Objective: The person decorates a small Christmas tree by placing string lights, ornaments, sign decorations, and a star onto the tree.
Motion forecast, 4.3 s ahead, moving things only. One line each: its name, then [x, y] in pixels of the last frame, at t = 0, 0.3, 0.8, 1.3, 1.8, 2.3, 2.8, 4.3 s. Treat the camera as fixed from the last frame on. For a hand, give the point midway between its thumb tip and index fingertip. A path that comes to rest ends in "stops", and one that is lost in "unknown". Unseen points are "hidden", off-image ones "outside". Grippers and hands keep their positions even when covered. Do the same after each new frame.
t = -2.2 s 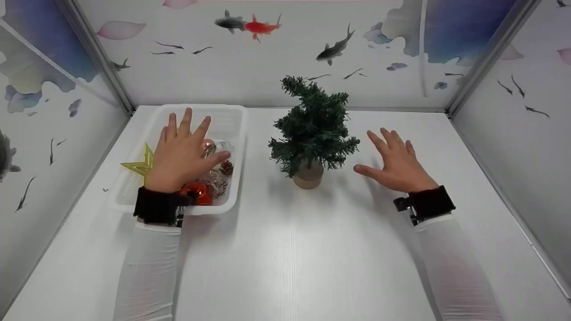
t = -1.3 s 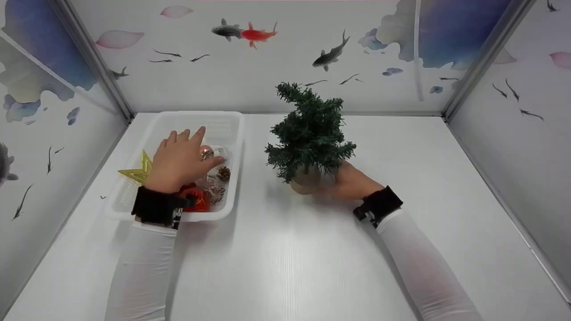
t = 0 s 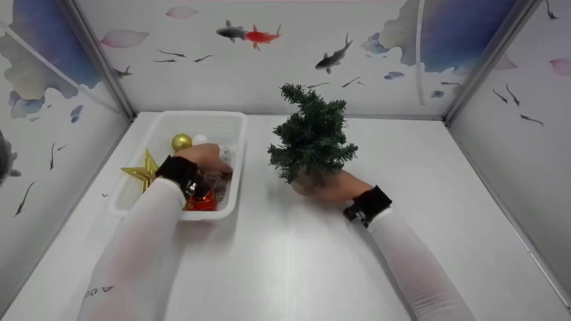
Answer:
clear string lights with battery box: [224, 158] [224, 158] [222, 159] [221, 159] [219, 158] [213, 157] [225, 136] [293, 171]
left hand: [230, 173] [229, 170] [217, 172] [218, 169] [219, 165] [222, 140] [224, 119] [292, 160]

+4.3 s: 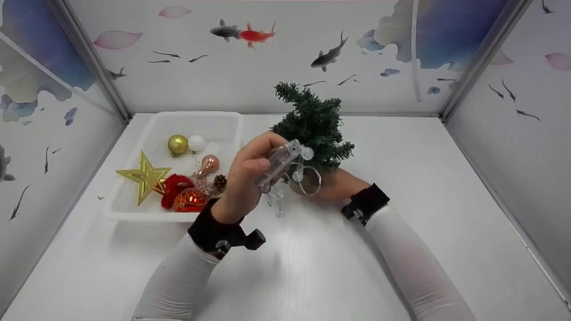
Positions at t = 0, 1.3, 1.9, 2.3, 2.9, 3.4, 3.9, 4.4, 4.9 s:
clear string lights with battery box: [287, 171] [311, 206] [303, 212] [299, 208] [300, 206] [301, 201] [300, 198] [294, 205] [290, 202]
left hand: [286, 160] [321, 195] [307, 214] [301, 204] [307, 200] [311, 196] [311, 196] [299, 200] [272, 198]

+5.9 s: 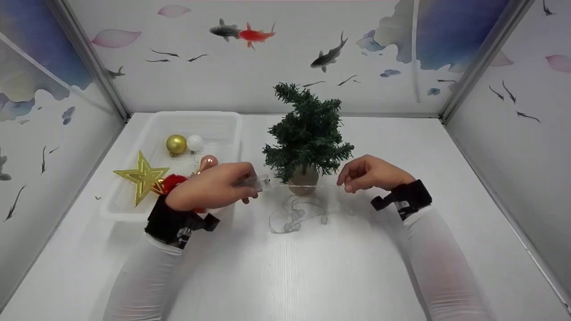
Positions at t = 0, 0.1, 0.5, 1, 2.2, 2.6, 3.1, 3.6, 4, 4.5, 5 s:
clear string lights with battery box: [295, 207] [299, 206] [319, 201] [323, 198] [326, 203] [327, 202] [327, 203] [328, 203] [328, 202] [332, 196] [336, 193]
left hand: [261, 190] [261, 185] [254, 180] [264, 172] [270, 180] [273, 186] [288, 186] [292, 183] [289, 180] [284, 180] [284, 180]
right hand: [346, 187] [349, 186] [363, 179] [379, 163] [366, 144] [365, 145] [363, 145] [363, 146] [364, 148] [385, 142] [393, 137]

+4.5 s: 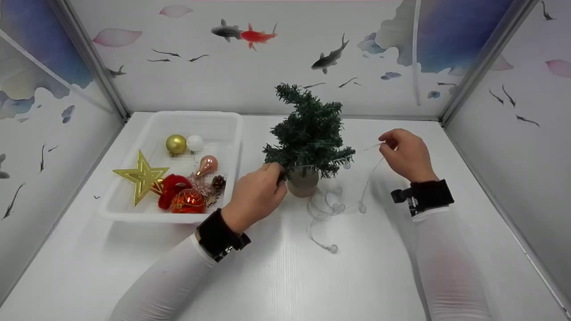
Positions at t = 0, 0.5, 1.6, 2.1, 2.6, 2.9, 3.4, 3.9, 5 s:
clear string lights with battery box: [332, 198] [336, 195] [351, 168] [352, 166] [342, 172] [344, 173] [341, 172] [344, 172] [329, 175]
left hand: [284, 181] [284, 181] [284, 181] [285, 177] [268, 125] [276, 103] [289, 103] [299, 108] [282, 100]
right hand: [386, 145] [393, 139] [393, 89] [360, 93] [336, 90] [325, 88] [315, 89] [317, 90] [340, 111]

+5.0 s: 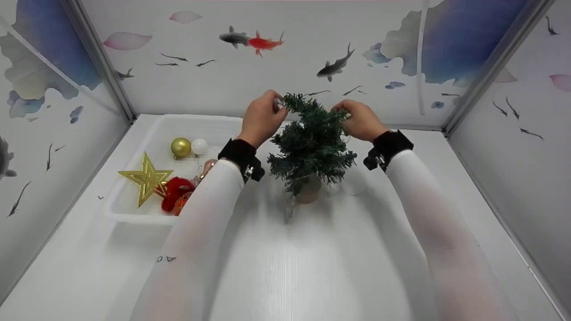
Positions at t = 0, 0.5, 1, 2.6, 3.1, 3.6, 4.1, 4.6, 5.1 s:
clear string lights with battery box: [332, 182] [328, 180] [308, 180] [258, 157] [254, 164] [253, 167] [255, 174] [253, 178] [255, 180]
left hand: [288, 106] [290, 111] [287, 112] [253, 117] [248, 119] [238, 126] [242, 133] [246, 144] [251, 148]

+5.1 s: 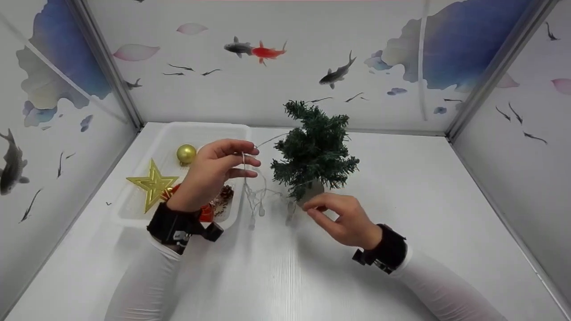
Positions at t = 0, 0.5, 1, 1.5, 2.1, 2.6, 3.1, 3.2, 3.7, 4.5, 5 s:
clear string lights with battery box: [258, 185] [260, 184] [258, 186] [259, 190] [296, 198] [319, 187] [319, 187] [319, 188] [328, 183] [344, 173] [345, 169]
left hand: [255, 154] [256, 154] [260, 156] [258, 154] [262, 167] [276, 172] [275, 164] [277, 166] [284, 172] [292, 176] [287, 174]
right hand: [311, 210] [279, 213] [267, 208] [267, 225] [322, 225] [359, 199] [358, 199] [360, 199] [369, 194] [388, 166] [393, 145]

